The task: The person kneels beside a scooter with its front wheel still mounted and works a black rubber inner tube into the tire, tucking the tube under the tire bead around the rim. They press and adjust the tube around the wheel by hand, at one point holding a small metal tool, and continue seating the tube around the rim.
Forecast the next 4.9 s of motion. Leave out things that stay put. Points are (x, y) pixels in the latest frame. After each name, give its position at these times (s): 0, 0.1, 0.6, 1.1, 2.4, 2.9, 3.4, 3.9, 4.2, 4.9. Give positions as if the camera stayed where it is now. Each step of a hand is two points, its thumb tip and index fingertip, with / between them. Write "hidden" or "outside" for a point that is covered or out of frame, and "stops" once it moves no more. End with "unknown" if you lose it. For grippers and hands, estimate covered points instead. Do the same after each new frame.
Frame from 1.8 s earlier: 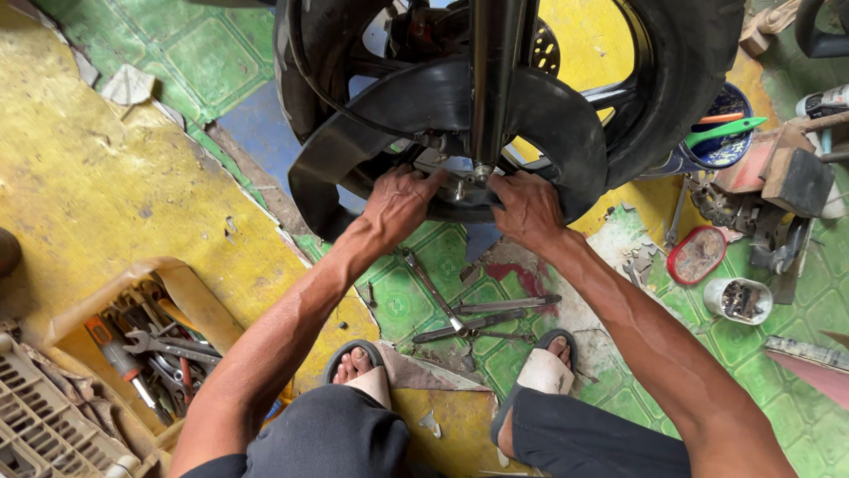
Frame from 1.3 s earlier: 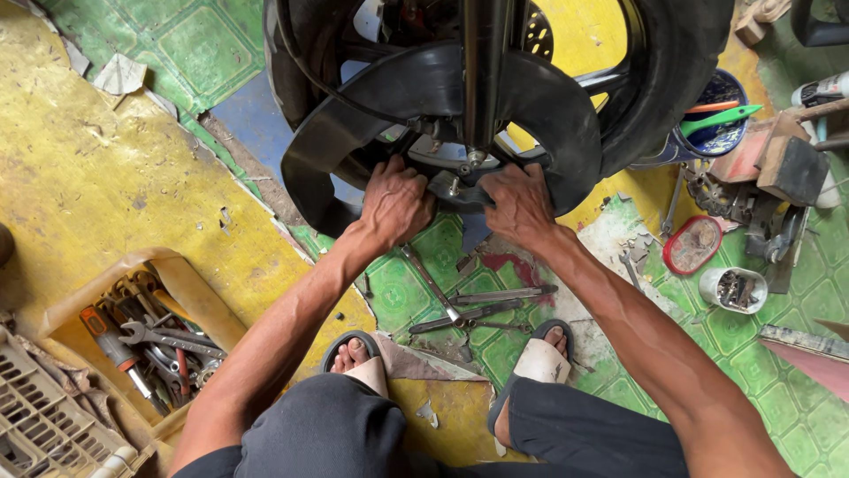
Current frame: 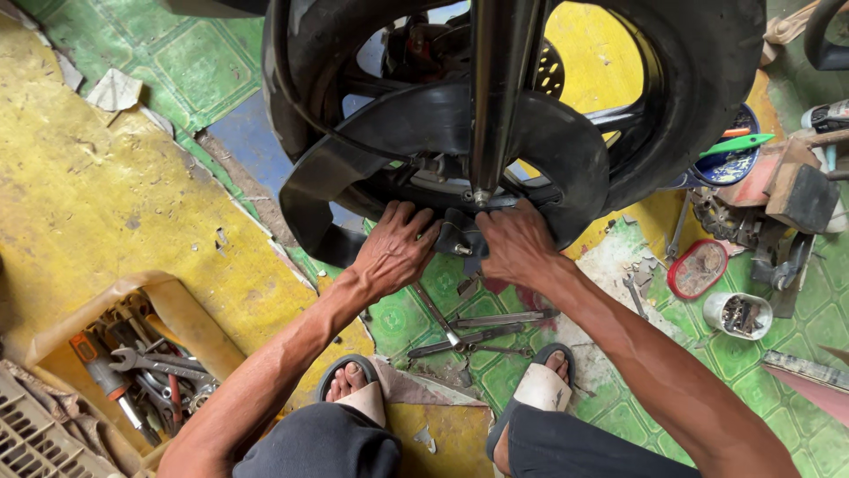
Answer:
black rubber inner tube: (440, 125) (439, 127) (441, 135) (437, 133) (433, 122) (436, 122) (435, 123) (419, 104) (433, 105) (430, 102)
left hand: (431, 248)/(438, 220) (429, 255)/(432, 231) (425, 272)/(420, 252) (421, 273)/(440, 222) (427, 251)/(412, 228) (435, 218)/(416, 225) (437, 235)/(429, 224) (426, 235)/(413, 208) (412, 238)/(402, 221) (400, 227)/(408, 195)
right hand: (494, 252)/(492, 234) (493, 259)/(489, 232) (491, 271)/(484, 235) (502, 260)/(491, 237) (483, 230)/(482, 214) (493, 223)/(484, 209) (494, 222)/(490, 206) (494, 230)/(503, 224) (491, 223)/(501, 213) (470, 228)/(469, 209)

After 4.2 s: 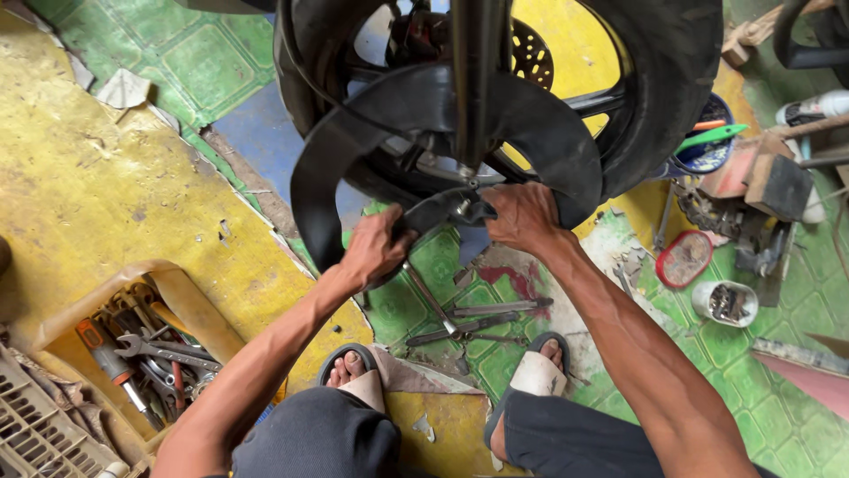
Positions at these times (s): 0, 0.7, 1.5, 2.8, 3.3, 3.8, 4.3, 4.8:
left hand: (408, 228)/(399, 213) (397, 217)/(404, 186) (403, 225)/(406, 202) (396, 220)/(397, 207) (402, 222)/(398, 225) (401, 221)/(411, 207) (397, 234)/(412, 209) (400, 214)/(419, 196)
right hand: (484, 213)/(493, 204) (464, 219)/(463, 201) (463, 216)/(459, 201) (469, 208)/(473, 193) (466, 210)/(467, 192) (478, 205)/(478, 190) (473, 205)/(479, 200) (466, 205)/(479, 200)

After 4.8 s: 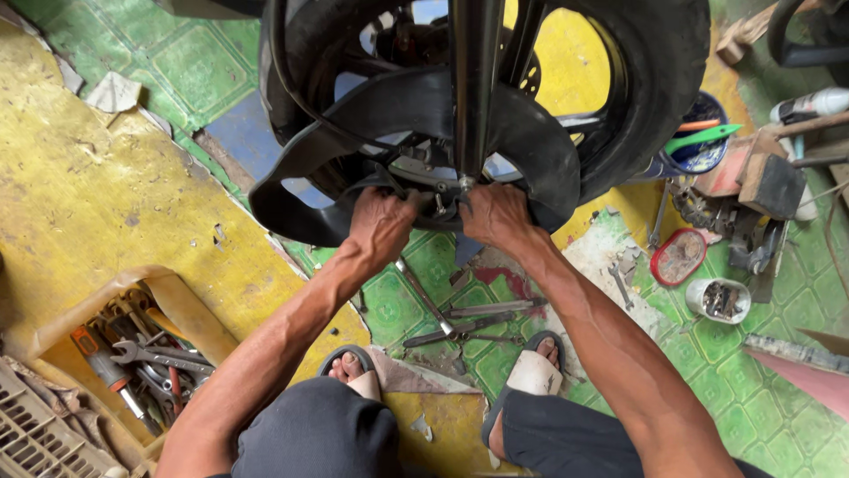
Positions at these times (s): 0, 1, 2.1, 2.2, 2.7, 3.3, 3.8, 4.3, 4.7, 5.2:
left hand: (396, 216)/(414, 198) (420, 214)/(410, 214) (418, 213)/(419, 188) (411, 217)/(423, 194) (404, 212)/(414, 203) (415, 223)/(408, 226) (411, 227)/(408, 230) (412, 223)/(408, 226) (411, 221)/(409, 221) (400, 216)/(399, 207)
right hand: (462, 206)/(475, 202) (484, 205)/(476, 200) (477, 207)/(475, 201) (479, 207)/(469, 187) (462, 210)/(472, 203) (460, 233)/(470, 216) (452, 243)/(458, 225) (459, 232)/(463, 203) (450, 233)/(456, 221) (505, 219)/(502, 186)

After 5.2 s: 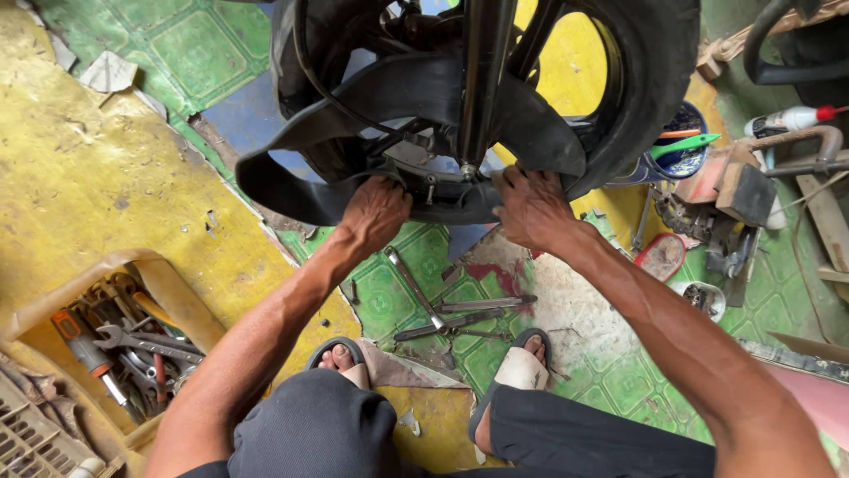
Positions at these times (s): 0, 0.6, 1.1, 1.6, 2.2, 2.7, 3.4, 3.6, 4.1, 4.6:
black rubber inner tube: (430, 89) (429, 103) (414, 99) (408, 98) (414, 93) (417, 89) (419, 93) (418, 95) (417, 97) (463, 91)
scooter front wheel with black tire: (487, 56) (490, 63) (481, 61) (478, 62) (485, 61) (486, 56) (490, 61) (489, 61) (491, 54) (468, 61)
left hand: (395, 210)/(394, 201) (394, 231)/(409, 201) (475, 238)/(485, 202) (470, 221)/(470, 208) (465, 227)/(464, 210) (462, 226)/(462, 206) (461, 223)/(464, 209) (465, 226)/(466, 211) (434, 210)/(444, 187) (408, 224)/(415, 186)
right hand: (498, 215)/(496, 182) (503, 193)/(509, 181) (492, 195)/(494, 174) (504, 186)/(490, 178) (506, 199)/(494, 190) (486, 212)/(481, 190) (494, 223)/(484, 203) (492, 222)/(487, 210) (493, 226)/(497, 201) (474, 237)/(475, 204)

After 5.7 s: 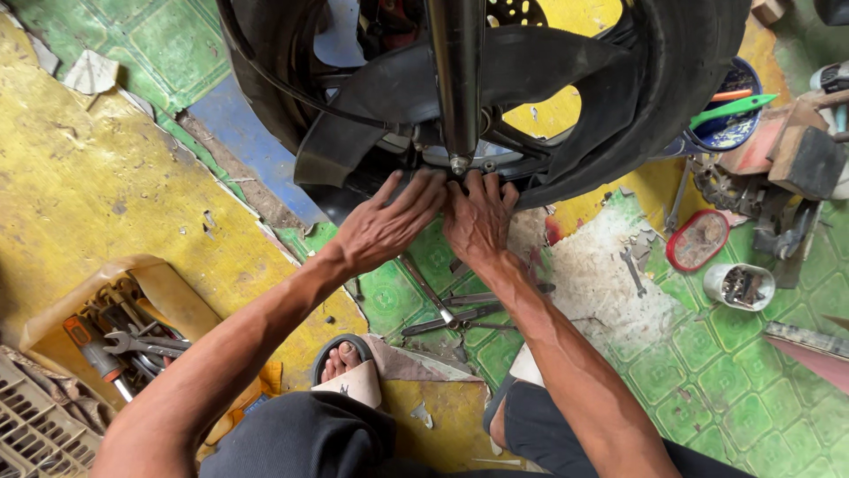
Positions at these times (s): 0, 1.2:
left hand: (407, 222)/(441, 193) (429, 192)/(437, 181)
right hand: (449, 199)/(453, 187) (496, 217)/(488, 194)

